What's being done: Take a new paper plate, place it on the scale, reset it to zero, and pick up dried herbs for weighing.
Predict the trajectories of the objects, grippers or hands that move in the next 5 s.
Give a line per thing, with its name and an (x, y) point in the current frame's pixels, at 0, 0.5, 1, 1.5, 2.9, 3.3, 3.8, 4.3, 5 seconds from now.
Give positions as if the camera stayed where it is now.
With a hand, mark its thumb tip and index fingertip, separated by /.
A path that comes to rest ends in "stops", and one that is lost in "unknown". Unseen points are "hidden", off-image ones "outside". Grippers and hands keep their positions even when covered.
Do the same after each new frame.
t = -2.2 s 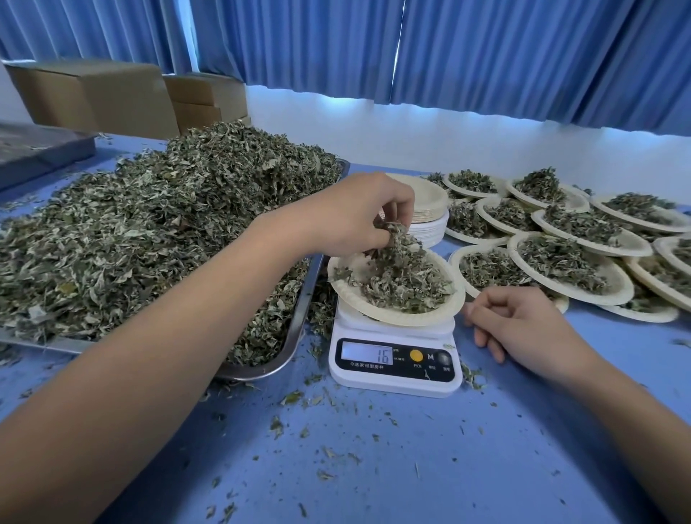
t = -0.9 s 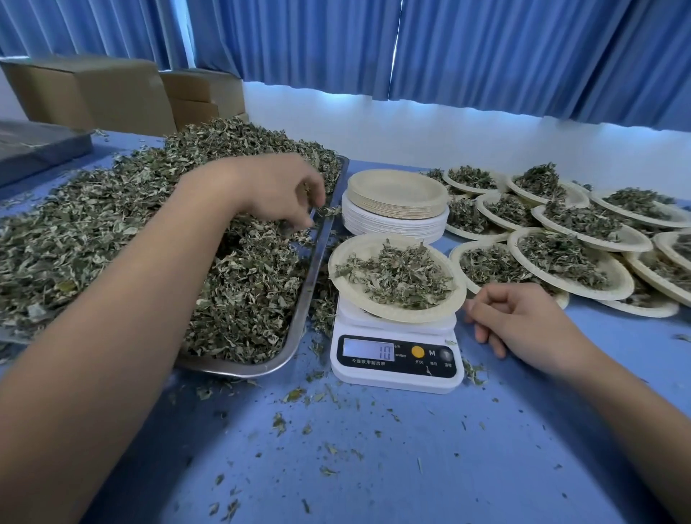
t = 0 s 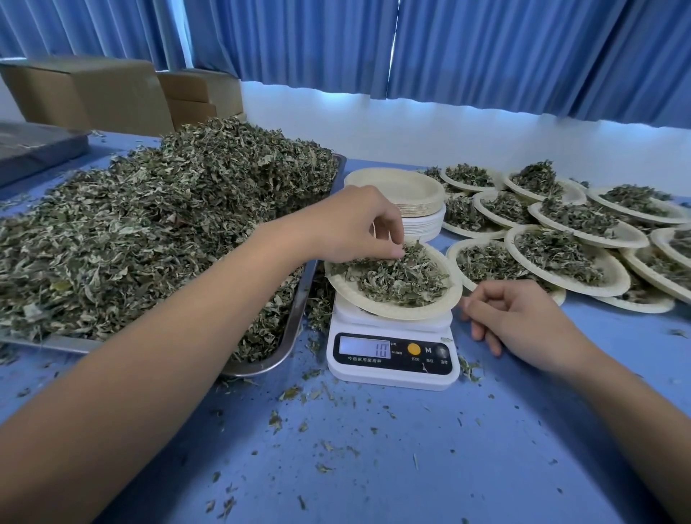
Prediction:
left hand: (404, 252)/(399, 245) (391, 259)/(390, 251) (379, 230)/(384, 229) (335, 211)/(343, 209) (293, 264)/(293, 250) (289, 263)/(284, 255) (289, 234)/(295, 229) (391, 225)/(380, 218) (410, 286)/(419, 262)

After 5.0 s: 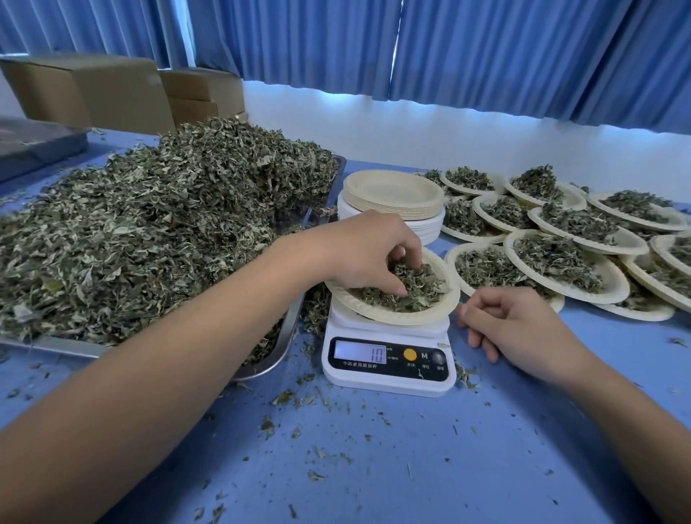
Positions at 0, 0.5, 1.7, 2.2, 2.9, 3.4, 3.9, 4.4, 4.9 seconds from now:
left hand: (407, 291)/(417, 266) (396, 253)/(404, 244) (383, 238)/(392, 237) (289, 203)/(297, 201) (360, 280)/(351, 265) (356, 279)/(368, 272) (389, 289)/(387, 275) (354, 235)/(362, 230) (362, 237)/(355, 234)

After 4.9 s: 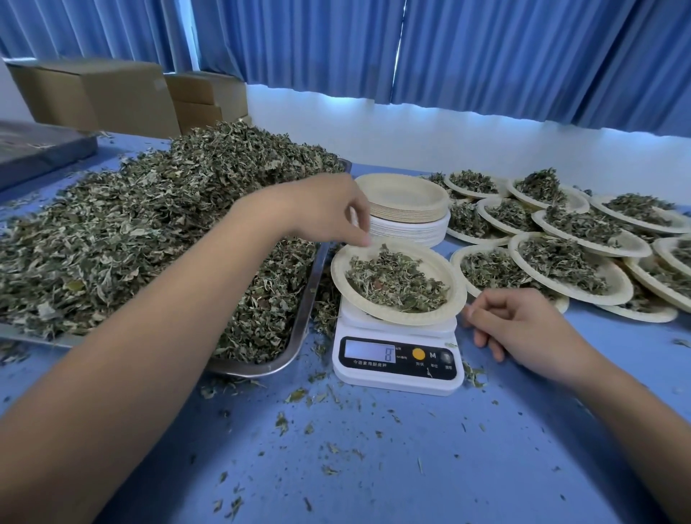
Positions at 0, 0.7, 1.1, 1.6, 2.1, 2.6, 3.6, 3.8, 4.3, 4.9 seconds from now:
left hand: (371, 239)/(364, 236) (378, 258)/(386, 254) (376, 231)/(387, 227) (317, 218)/(328, 218) (301, 254)/(301, 259) (355, 233)/(344, 239) (380, 256)/(378, 257) (377, 238)/(375, 239) (300, 254)/(293, 254) (373, 269)/(365, 266)
right hand: (463, 309)/(471, 331) (465, 308)/(471, 329) (464, 308)/(473, 329) (465, 308)/(474, 330) (465, 307)/(470, 330) (468, 303)/(469, 329) (470, 283)/(466, 318) (477, 273)/(465, 312) (475, 276)/(467, 313) (476, 294)/(473, 321)

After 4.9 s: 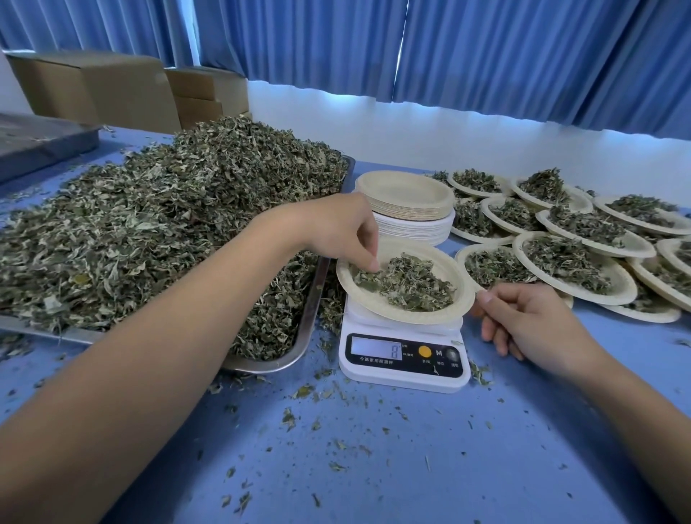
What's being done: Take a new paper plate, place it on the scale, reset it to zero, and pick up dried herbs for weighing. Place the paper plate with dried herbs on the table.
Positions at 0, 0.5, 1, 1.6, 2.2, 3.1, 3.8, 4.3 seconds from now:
paper plate with dried herbs: (405, 281) (405, 281) (414, 282) (616, 228) (619, 210) stops
beige paper plate: (405, 190) (405, 190) (405, 190) (405, 190) (405, 190) (404, 185) (404, 184) (407, 175)
left hand: (378, 266)/(371, 264) (378, 280)/(377, 264) (370, 247)/(369, 243) (557, 196)/(544, 202) (549, 164)/(552, 170) (390, 199)/(393, 205) (393, 200)/(390, 209) (398, 175)/(381, 180)
right hand: (481, 293)/(478, 320) (480, 293)/(476, 321) (474, 283)/(485, 316) (668, 240)/(678, 250) (655, 192)/(651, 190) (409, 200)/(420, 217) (405, 201)/(419, 216) (411, 181)/(425, 194)

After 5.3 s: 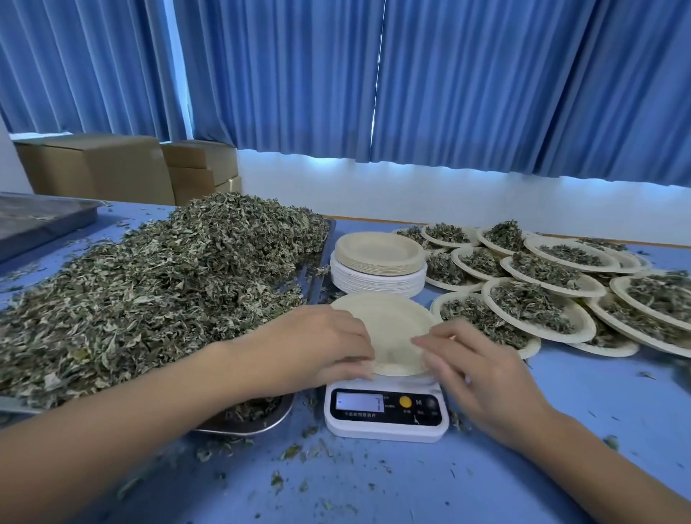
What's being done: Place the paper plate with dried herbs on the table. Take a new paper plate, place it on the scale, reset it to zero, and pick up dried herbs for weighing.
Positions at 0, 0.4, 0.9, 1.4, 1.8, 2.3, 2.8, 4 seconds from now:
clump of dried herbs: hidden (284, 305) (289, 304) (289, 293) (294, 291) (298, 288) (329, 265) (380, 329)
left hand: (376, 370)/(373, 355) (282, 320)/(276, 300) (272, 314)/(279, 301) (281, 295)/(279, 279) (290, 293)/(289, 277) (300, 294)/(296, 279) (333, 273)/(334, 258) (291, 305)/(292, 281)
right hand: (429, 349)/(419, 343) (454, 363)/(492, 384) (452, 362)/(491, 381) (428, 388)/(459, 409) (423, 396)/(461, 407) (453, 386)/(474, 405) (451, 378)/(470, 398) (451, 373)/(464, 395)

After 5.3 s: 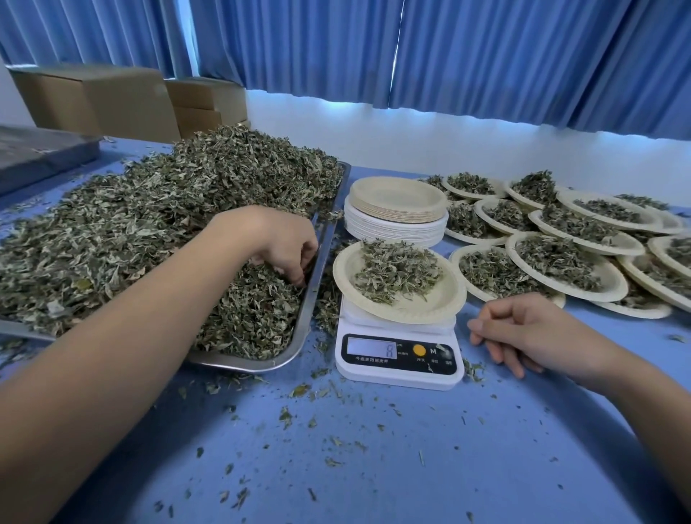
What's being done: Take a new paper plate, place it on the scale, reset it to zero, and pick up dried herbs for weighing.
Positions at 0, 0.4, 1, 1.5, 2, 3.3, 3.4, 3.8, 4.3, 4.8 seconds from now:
clump of dried herbs: (395, 277) (395, 277) (395, 277) (395, 277) (395, 277) (406, 258) (399, 240) (393, 229) (379, 209) (391, 233)
left hand: (296, 286)/(295, 272) (291, 301)/(291, 282) (295, 248)/(302, 238) (411, 253)/(406, 245) (305, 267)/(302, 258) (402, 259)/(405, 247) (398, 246)/(399, 231) (387, 233)/(384, 218) (369, 213)/(367, 199) (375, 232)/(379, 220)

